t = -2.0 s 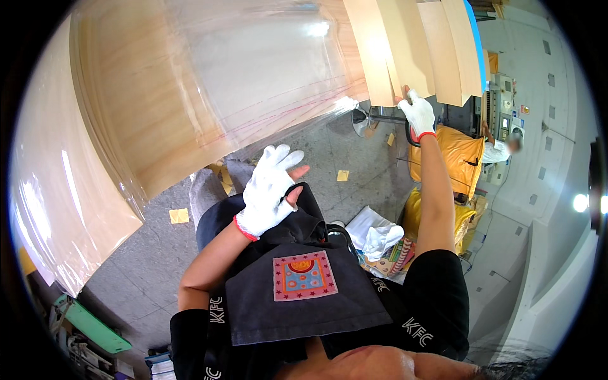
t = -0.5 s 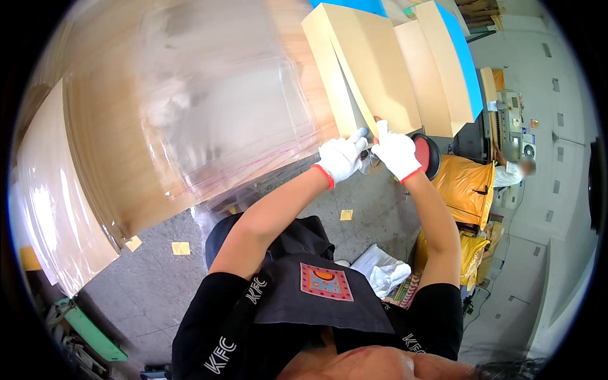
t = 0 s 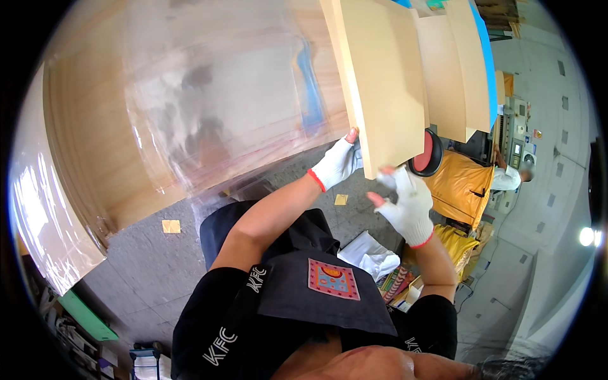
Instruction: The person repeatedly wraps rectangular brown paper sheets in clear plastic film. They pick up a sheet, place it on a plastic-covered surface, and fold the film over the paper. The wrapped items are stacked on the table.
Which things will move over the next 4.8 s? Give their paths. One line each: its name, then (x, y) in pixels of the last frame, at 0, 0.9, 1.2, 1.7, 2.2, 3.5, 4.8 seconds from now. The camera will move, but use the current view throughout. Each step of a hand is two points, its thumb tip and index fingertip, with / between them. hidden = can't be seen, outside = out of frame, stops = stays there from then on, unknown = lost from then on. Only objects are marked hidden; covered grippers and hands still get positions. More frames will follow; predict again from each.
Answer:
batch of brown paper sheets: (382, 81) (379, 85) (376, 78) (369, 80) (383, 85) (275, 222) (262, 165)
clear plastic bag: hidden hidden (407, 80) (312, 39) (312, 39) (220, 89) (203, 60)
left hand: (352, 127)/(373, 129) (332, 144)/(327, 131) (338, 64)/(343, 78) (337, 75)/(335, 73) (370, 103)/(358, 97) (186, 159)/(192, 149) (150, 174)/(147, 166)
right hand: (373, 190)/(383, 169) (405, 178)/(384, 159) (398, 162)/(370, 148) (416, 107)/(401, 104) (429, 88)/(428, 91) (305, 207)/(320, 191) (315, 163)/(331, 151)

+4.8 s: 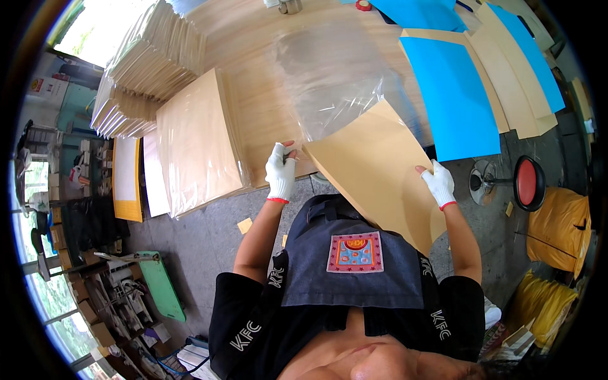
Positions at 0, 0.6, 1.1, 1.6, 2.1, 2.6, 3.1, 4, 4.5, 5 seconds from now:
batch of brown paper sheets: (378, 171) (366, 164) (335, 168) (337, 163) (336, 157) (327, 123) (328, 108) (325, 104) (325, 105) (324, 110)
clear plastic bag: (333, 84) (329, 80) (323, 74) (317, 71) (321, 99) (325, 122) (327, 110) stops
left hand: (294, 152)/(292, 147) (312, 161)/(315, 155) (279, 154)/(281, 151) (283, 155)/(289, 153) (284, 182)/(291, 184) (291, 209)/(292, 209) (294, 189)/(294, 186) (301, 198)/(305, 201) (298, 199)/(300, 201) (287, 190)/(290, 180)
right hand: (418, 168)/(432, 163) (406, 156)/(415, 155) (377, 154)/(387, 153) (382, 114)/(377, 122) (394, 155)/(393, 158) (398, 183)/(393, 179) (397, 153)/(395, 159) (316, 195)/(320, 193) (351, 204)/(354, 200) (421, 220)/(425, 215)

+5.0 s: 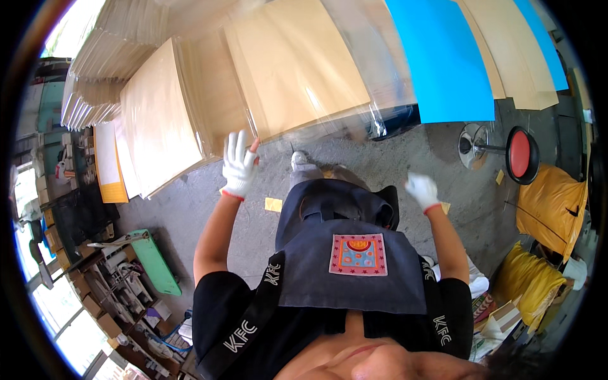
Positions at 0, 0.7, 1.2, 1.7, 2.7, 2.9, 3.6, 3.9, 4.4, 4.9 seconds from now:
batch of brown paper sheets: (295, 65) (298, 68) (304, 82) (304, 80) (158, 115) (167, 112) (158, 119) stops
clear plastic bag: (295, 66) (299, 70) (304, 82) (304, 80) (158, 115) (167, 112) (158, 119) stops
blue paper sheet: (445, 57) (445, 57) (445, 57) (445, 57) (445, 57) (445, 57) (455, 53) outside outside outside
left hand: (256, 154)/(258, 143) (264, 167)/(270, 156) (252, 148)/(260, 157) (250, 140)/(257, 140) (127, 182)/(127, 170) (150, 179)/(134, 166) (311, 75)/(301, 52) (304, 56)/(293, 40) (302, 63)/(291, 47) (297, 58)/(289, 40)
right hand: (406, 185)/(411, 180) (377, 132)/(372, 126) (378, 117)/(381, 127) (379, 109)/(379, 117) (199, 132)/(205, 108) (196, 142)/(219, 124) (420, 31)/(428, 36) outside outside outside

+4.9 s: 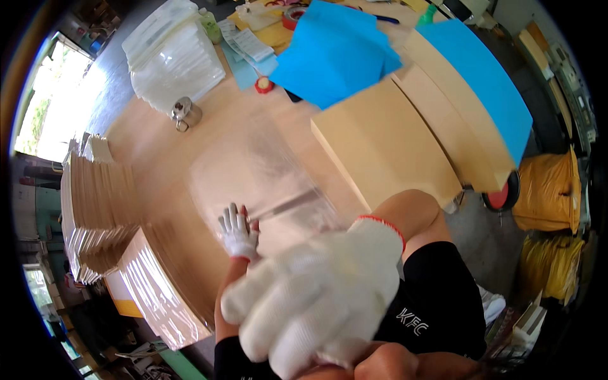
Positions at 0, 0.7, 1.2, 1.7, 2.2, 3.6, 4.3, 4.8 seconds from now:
batch of brown paper sheets: (385, 147) (385, 147) (398, 151) (397, 146) (395, 151) (387, 236) (352, 289) (344, 298)
left hand: (255, 225)/(242, 209) (313, 314)/(312, 303) (311, 328)/(309, 319) (312, 327)/(311, 317) (341, 320)/(342, 308) (364, 262)/(366, 259) (284, 275)/(282, 263) (267, 270)/(266, 260)
right hand: (317, 339)/(292, 337) (407, 228)/(420, 209) (402, 221)/(420, 204) (404, 219)/(420, 199) (409, 218)/(416, 200) (434, 223)/(445, 209) (388, 287)/(393, 275) (375, 289)/(385, 277)

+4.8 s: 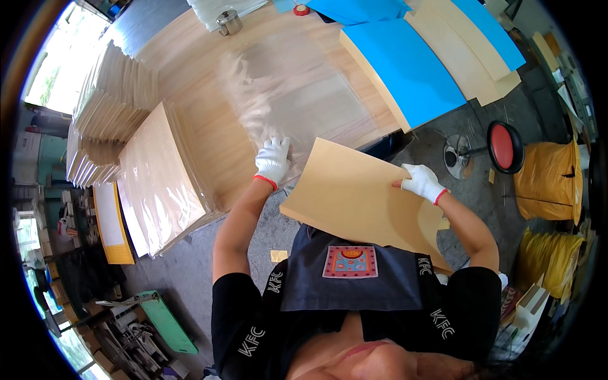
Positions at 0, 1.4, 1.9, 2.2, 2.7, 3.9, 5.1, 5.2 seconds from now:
batch of brown paper sheets: (361, 198) (347, 158) (321, 159) (298, 179) (313, 169) (299, 146) (277, 113) (279, 118)
clear plastic bag: (290, 100) (282, 90) (265, 90) (249, 88) (263, 100) (282, 117) (278, 117) (281, 122)
left hand: (283, 158)/(284, 146) (276, 169)/(273, 163) (281, 166)/(275, 157) (253, 177)/(256, 173) (267, 183)/(272, 181) (268, 201)/(272, 199) (268, 218)/(273, 219) (267, 217)/(272, 219)
right hand: (395, 184)/(405, 176) (391, 151)/(400, 147) (363, 139)/(375, 142) (343, 157)/(352, 154) (334, 110)/(331, 112) (362, 145)/(360, 143) (341, 155)/(343, 146) (315, 163)/(310, 151)

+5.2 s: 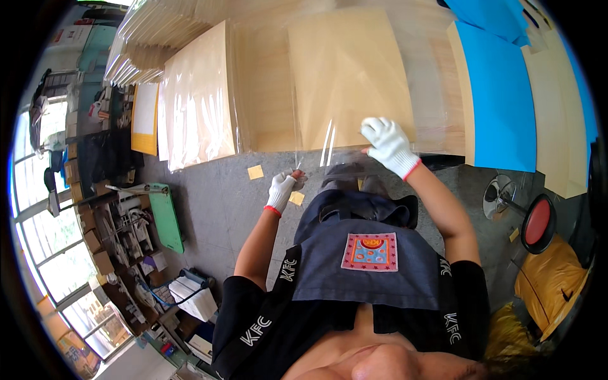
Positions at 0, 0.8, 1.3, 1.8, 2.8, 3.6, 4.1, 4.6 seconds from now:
batch of brown paper sheets: (350, 81) (342, 82) (347, 83) (347, 83) (349, 97) (349, 91) (261, 93) (218, 91)
clear plastic bag: (350, 85) (342, 87) (346, 87) (346, 87) (348, 97) (349, 91) (261, 93) (218, 91)
left hand: (297, 170)/(302, 174) (307, 168)/(312, 171) (295, 160)/(297, 150) (303, 168)/(307, 161) (295, 149)/(296, 148) (297, 139)/(292, 137) (201, 156)/(201, 138) (179, 156)/(175, 148)
right hand: (367, 144)/(368, 131) (312, 185)/(315, 181) (436, 237)/(441, 227) (410, 159)/(402, 149) (420, 149)/(418, 155) (400, 140)/(401, 133) (330, 143)/(327, 117) (242, 128)/(262, 112)

